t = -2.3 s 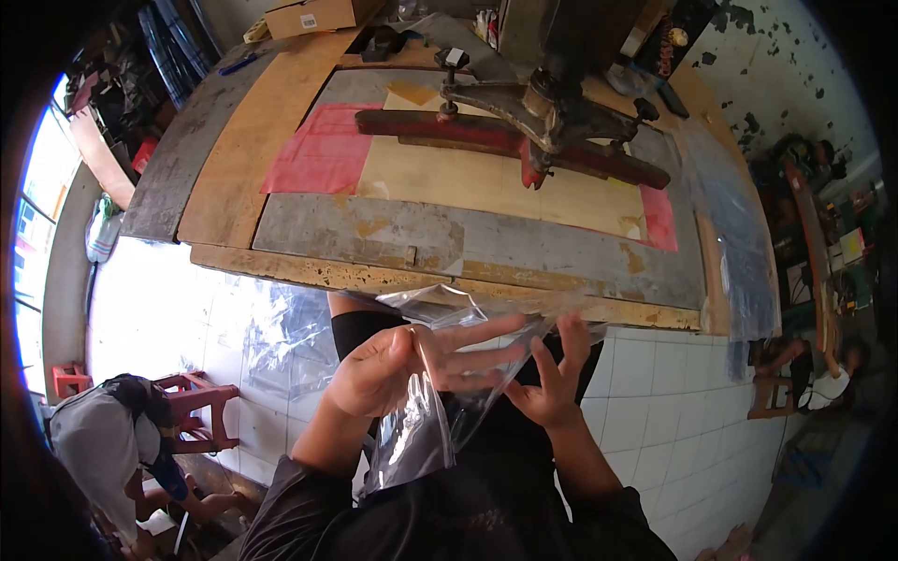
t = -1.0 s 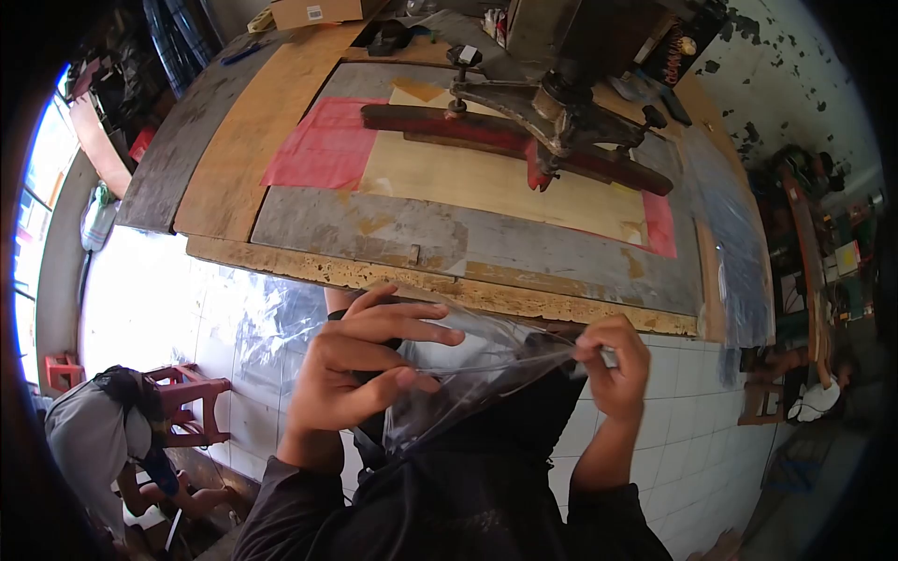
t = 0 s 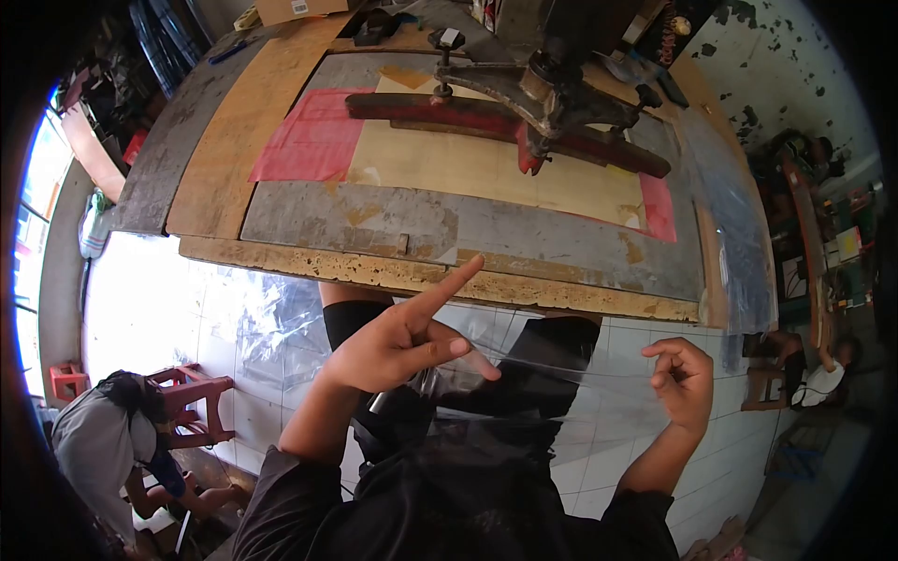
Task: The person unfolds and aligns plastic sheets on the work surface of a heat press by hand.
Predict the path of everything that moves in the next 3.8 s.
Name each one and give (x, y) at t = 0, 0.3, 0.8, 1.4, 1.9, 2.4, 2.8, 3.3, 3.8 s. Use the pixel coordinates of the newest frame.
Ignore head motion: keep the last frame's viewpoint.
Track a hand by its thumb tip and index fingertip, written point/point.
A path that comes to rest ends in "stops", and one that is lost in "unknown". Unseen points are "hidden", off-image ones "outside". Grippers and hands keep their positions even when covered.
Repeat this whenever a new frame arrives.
clear plastic sheet: (533, 400) (533, 389) (544, 388) (530, 387) (545, 388) (564, 396) (565, 395) (557, 404) (579, 392)
left hand: (461, 348)/(474, 277) (464, 358)/(494, 335) (462, 371)/(500, 327) (530, 387)/(557, 298) (522, 363)/(553, 304) (551, 375)/(568, 314) (557, 386)/(569, 292) (556, 387)/(579, 338) (486, 360)/(472, 342)
right hand: (648, 377)/(644, 353) (627, 382)/(640, 353) (660, 375)/(676, 353) (512, 421)/(566, 389) (632, 377)/(623, 380) (620, 408)/(629, 375) (559, 394)/(572, 349) (585, 383)/(599, 350) (696, 381)/(706, 367)

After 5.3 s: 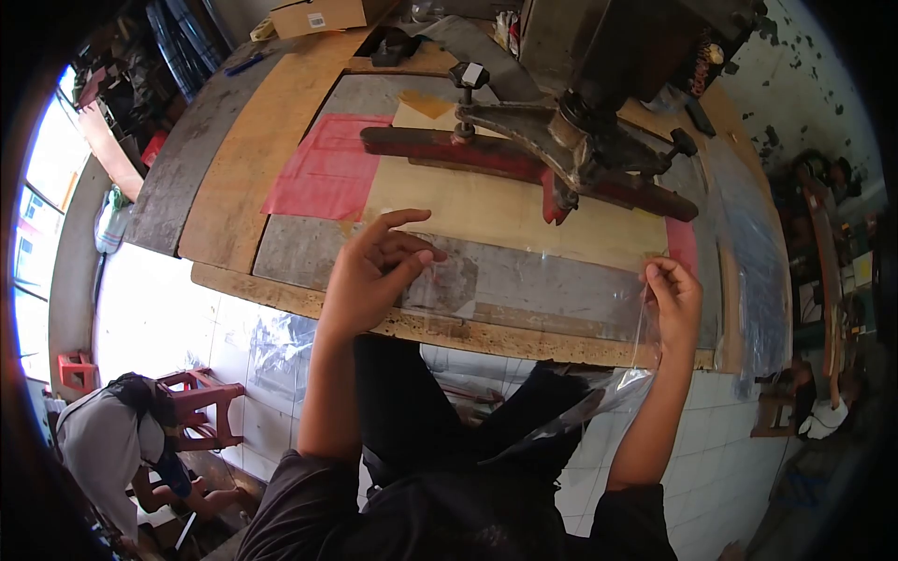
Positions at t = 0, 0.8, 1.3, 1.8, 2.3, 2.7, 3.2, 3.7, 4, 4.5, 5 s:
left hand: (428, 256)/(424, 216) (416, 250)/(417, 218) (417, 248)/(409, 208) (409, 253)/(413, 214) (423, 263)/(432, 245) (424, 263)/(420, 229) (423, 258)/(415, 218) (424, 271)/(433, 247) (428, 266)/(435, 247) (427, 265)/(428, 235) (427, 267)/(424, 226)

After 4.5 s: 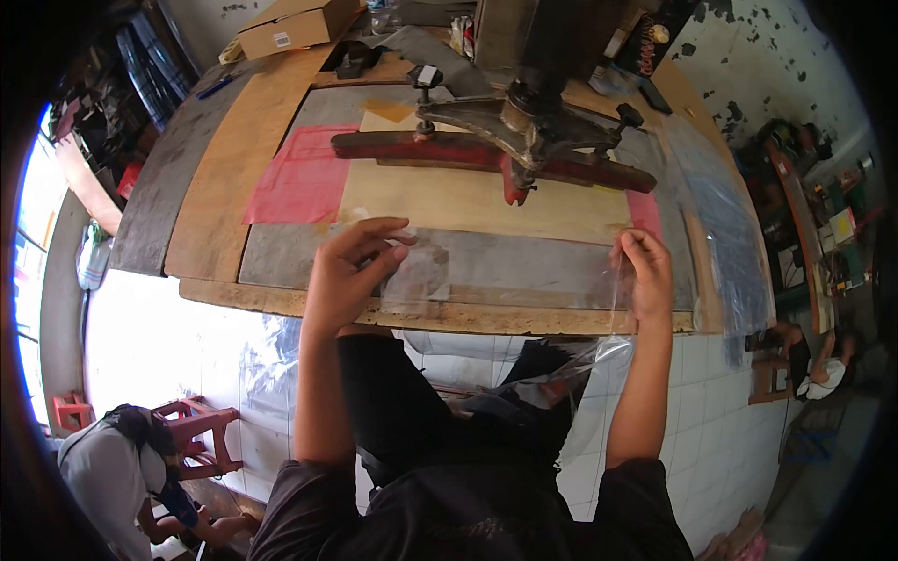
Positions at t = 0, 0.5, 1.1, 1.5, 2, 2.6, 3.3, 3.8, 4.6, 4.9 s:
clear plastic sheet: (501, 320) (496, 330) (494, 325) (502, 325) (650, 300) (727, 313) (738, 324) (618, 418) (540, 436) (526, 423)
left hand: (400, 252)/(399, 225) (401, 253)/(395, 217) (402, 253)/(396, 223) (402, 251)/(395, 218) (393, 255)/(379, 220) (548, 429)/(557, 395) (627, 396)/(627, 365) (532, 348)/(550, 346) (540, 393)/(548, 384) (538, 385)/(544, 386)
right hand: (625, 236)/(615, 240) (622, 237)/(614, 241) (622, 236)/(614, 240) (622, 236)/(615, 242) (792, 369)/(789, 349) (837, 439)/(854, 416) (834, 433)/(858, 406) (741, 382)/(755, 373) (602, 428)/(661, 375) (618, 396)/(611, 389)

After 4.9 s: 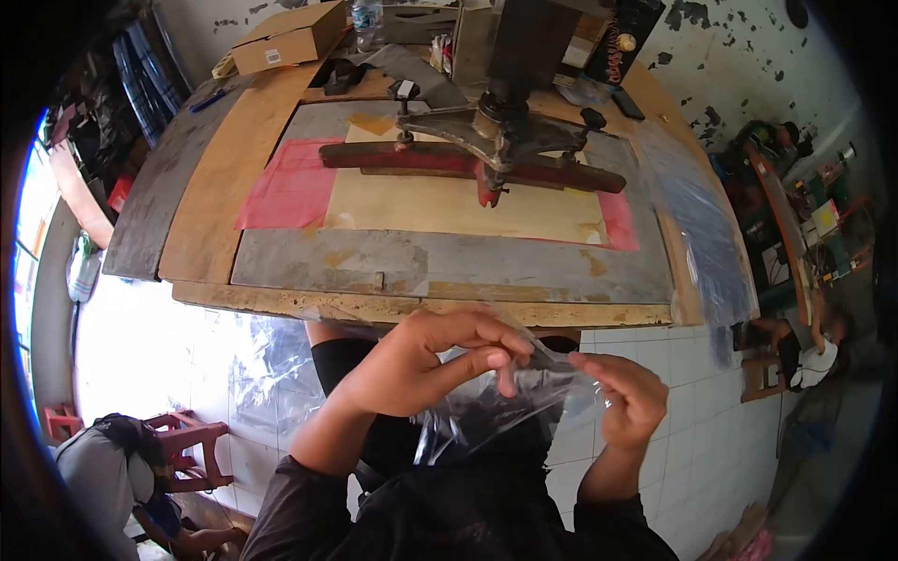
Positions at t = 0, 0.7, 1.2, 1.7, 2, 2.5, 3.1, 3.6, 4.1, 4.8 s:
clear plastic sheet: (502, 400) (512, 403) (510, 396) (534, 369) (530, 344) (475, 303) (476, 301) (476, 304) (479, 311) (481, 309)
left hand: (508, 356)/(515, 358) (535, 374)/(535, 362) (520, 389)/(508, 372) (435, 370)/(414, 361) (427, 342)/(410, 334) (394, 245)/(387, 250) (386, 248)/(393, 224) (387, 247)/(387, 226) stops
right hand: (593, 375)/(584, 367) (540, 393)/(557, 346) (554, 356)/(557, 341) (654, 314)/(658, 310) (662, 284)/(662, 283) (576, 239)/(573, 244) stops

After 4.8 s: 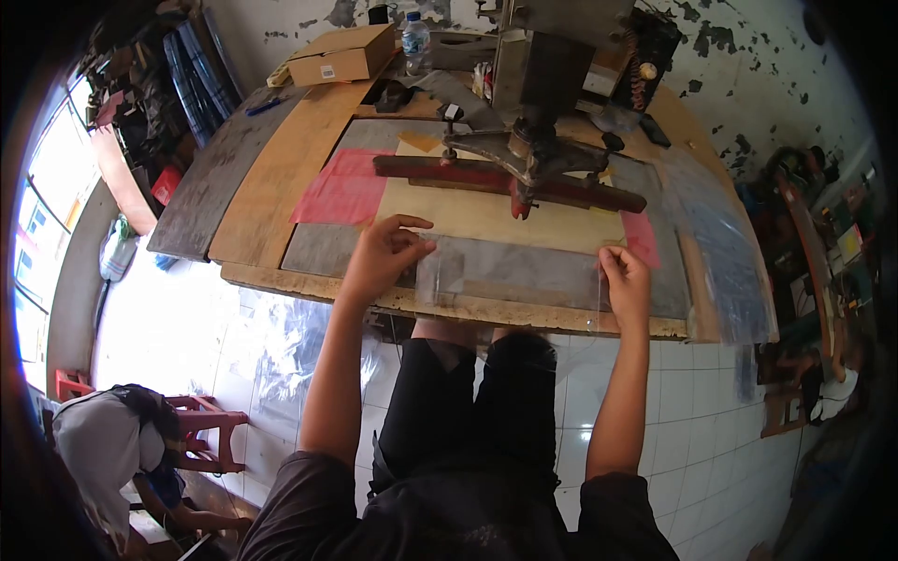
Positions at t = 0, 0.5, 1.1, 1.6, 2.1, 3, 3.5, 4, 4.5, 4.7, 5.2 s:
left hand: (432, 244)/(426, 229) (431, 247)/(425, 229) (430, 246)/(425, 229) (431, 249)/(425, 232) (430, 251)/(426, 234) (430, 260)/(427, 240) stops
right hand: (603, 251)/(597, 255) (601, 248)/(596, 241) (593, 259)/(596, 249) (586, 263)/(590, 258) (589, 268)/(592, 263) (596, 277)/(600, 286) (598, 283)/(601, 290) (596, 277)/(596, 286) (599, 279)/(602, 285) stops

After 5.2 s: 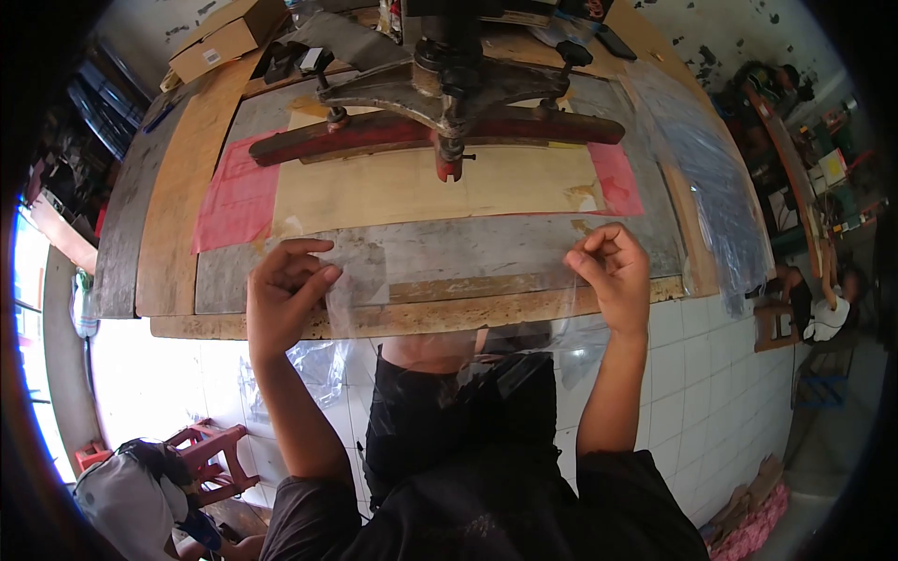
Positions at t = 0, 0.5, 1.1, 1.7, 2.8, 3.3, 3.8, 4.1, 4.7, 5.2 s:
clear plastic sheet: (455, 317) (452, 323) (448, 325) (452, 319) (453, 320) (454, 328) stops
right hand: (569, 256)/(584, 252) (570, 255)/(585, 248) (573, 255)/(586, 247) (582, 261)/(591, 245) (578, 256)/(575, 250) (571, 273)/(575, 266) (587, 269)/(596, 269) (586, 258)/(598, 257) (583, 253)/(600, 253) (582, 249)/(601, 240)

